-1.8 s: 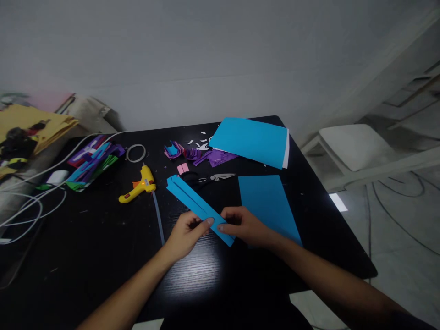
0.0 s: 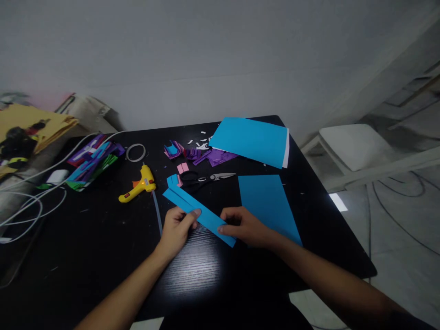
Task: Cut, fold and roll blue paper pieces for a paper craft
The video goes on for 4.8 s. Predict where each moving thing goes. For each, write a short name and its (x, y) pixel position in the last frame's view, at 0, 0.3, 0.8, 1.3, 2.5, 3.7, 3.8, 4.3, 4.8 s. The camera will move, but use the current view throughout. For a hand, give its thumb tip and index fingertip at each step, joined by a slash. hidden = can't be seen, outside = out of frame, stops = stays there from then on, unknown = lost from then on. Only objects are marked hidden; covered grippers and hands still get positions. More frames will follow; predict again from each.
long blue paper strips: (200, 214) (200, 215) (204, 218) (212, 224) stops
left hand: (199, 210)/(196, 227) (189, 204)/(186, 222) (194, 204)/(191, 223) (206, 212)/(202, 227) (207, 216)/(201, 233) (188, 204)/(186, 219) (186, 203)/(185, 218) (196, 207)/(193, 224) (203, 214)/(197, 231)

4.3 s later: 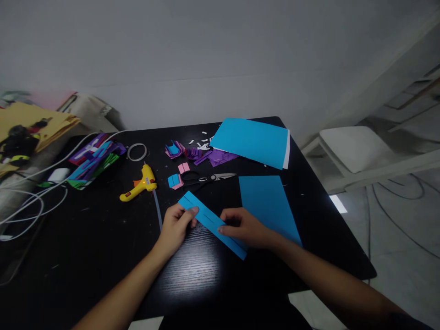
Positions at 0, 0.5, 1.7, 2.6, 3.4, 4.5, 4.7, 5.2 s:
left hand: (197, 207)/(194, 223) (204, 213)/(198, 230) (210, 217)/(204, 232) (211, 216)/(206, 229) (210, 217)/(205, 231) (185, 201)/(184, 213) (189, 201)/(188, 212) (209, 217)/(202, 230)

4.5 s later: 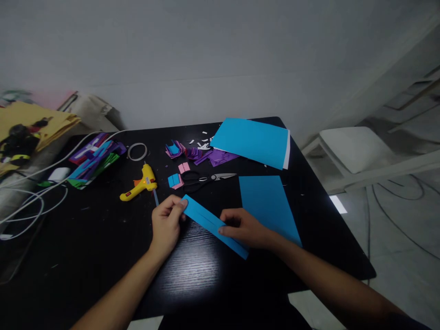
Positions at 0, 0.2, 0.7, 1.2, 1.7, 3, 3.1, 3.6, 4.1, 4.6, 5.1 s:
long blue paper strips: (214, 225) (212, 224) (208, 220) (195, 210) (223, 265) (209, 258) (207, 259) (205, 258) (202, 256) (201, 257) (198, 256)
left hand: (185, 200)/(185, 212) (189, 201)/(188, 212) (209, 217)/(202, 230) (187, 198)/(184, 213) (227, 246)/(217, 252) (218, 222)/(226, 231) (217, 221)/(225, 233) (218, 223)/(222, 235) (221, 225)/(222, 236) (220, 224)/(218, 236) (221, 226)/(216, 237)
right hand: (218, 231)/(223, 232) (218, 231)/(223, 232) (217, 229)/(223, 231) (217, 229)/(225, 234) (220, 223)/(210, 211) (220, 218)/(223, 212) (220, 222)/(222, 215) (219, 228)/(220, 219) (218, 222)/(221, 220) (220, 214)/(222, 219) (221, 210)/(222, 220)

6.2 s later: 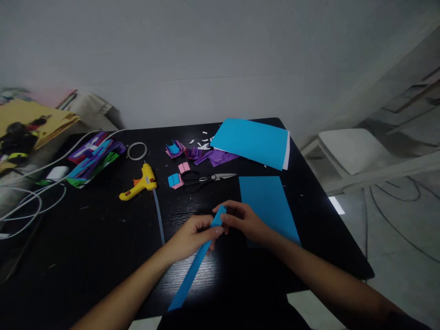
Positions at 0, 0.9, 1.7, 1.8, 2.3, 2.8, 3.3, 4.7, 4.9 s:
long blue paper strips: (199, 256) (203, 260) (204, 261) stops
right hand: (219, 217)/(214, 213) (219, 214)/(221, 221) stops

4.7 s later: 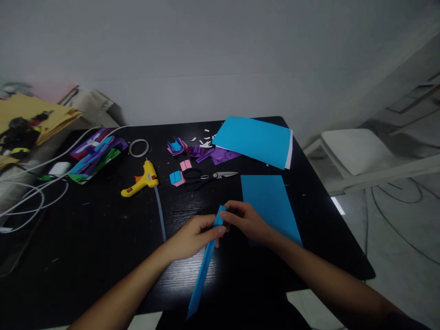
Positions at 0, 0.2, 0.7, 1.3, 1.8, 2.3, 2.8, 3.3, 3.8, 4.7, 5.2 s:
long blue paper strips: (207, 259) (207, 259) (204, 254) (207, 247) (202, 252) (203, 240) (202, 243) (201, 243) (200, 249) (198, 255) (194, 255)
left hand: (227, 228)/(223, 238) (227, 228)/(224, 238) (226, 227)/(223, 238) (226, 237)/(226, 233) (225, 242)/(222, 246) (225, 239)/(225, 248) (226, 238)/(224, 242) (223, 225)/(223, 232) (222, 222)/(219, 231) (220, 217)/(218, 230) (218, 216)/(216, 229)
right hand: (219, 213)/(221, 219) (219, 213)/(221, 220) (219, 213)/(221, 220) (220, 210)/(222, 217) (220, 238)/(215, 210) (219, 231)/(219, 225) (225, 219)/(218, 208) (218, 220)/(222, 213) (220, 215)/(225, 207) (219, 217)/(221, 211) (219, 217)/(220, 210)

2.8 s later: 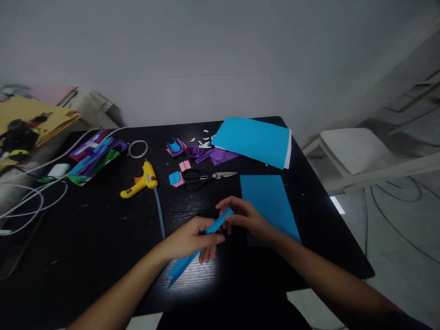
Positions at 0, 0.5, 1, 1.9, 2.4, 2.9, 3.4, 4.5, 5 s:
long blue paper strips: (201, 244) (201, 243) (200, 249) (197, 255) (194, 256) (193, 252) stops
left hand: (226, 238)/(224, 242) (222, 225)/(223, 233) (221, 223)/(218, 231) (219, 217)/(218, 230) (217, 217)/(216, 229) (217, 215)/(215, 227) (218, 215)/(215, 225) stops
right hand: (224, 219)/(217, 209) (218, 220)/(221, 213) (220, 215)/(224, 208) (219, 217)/(221, 211) (218, 217)/(219, 211) (219, 220)/(218, 211) (219, 221)/(219, 214) (218, 221)/(220, 218) (218, 222)/(221, 220)

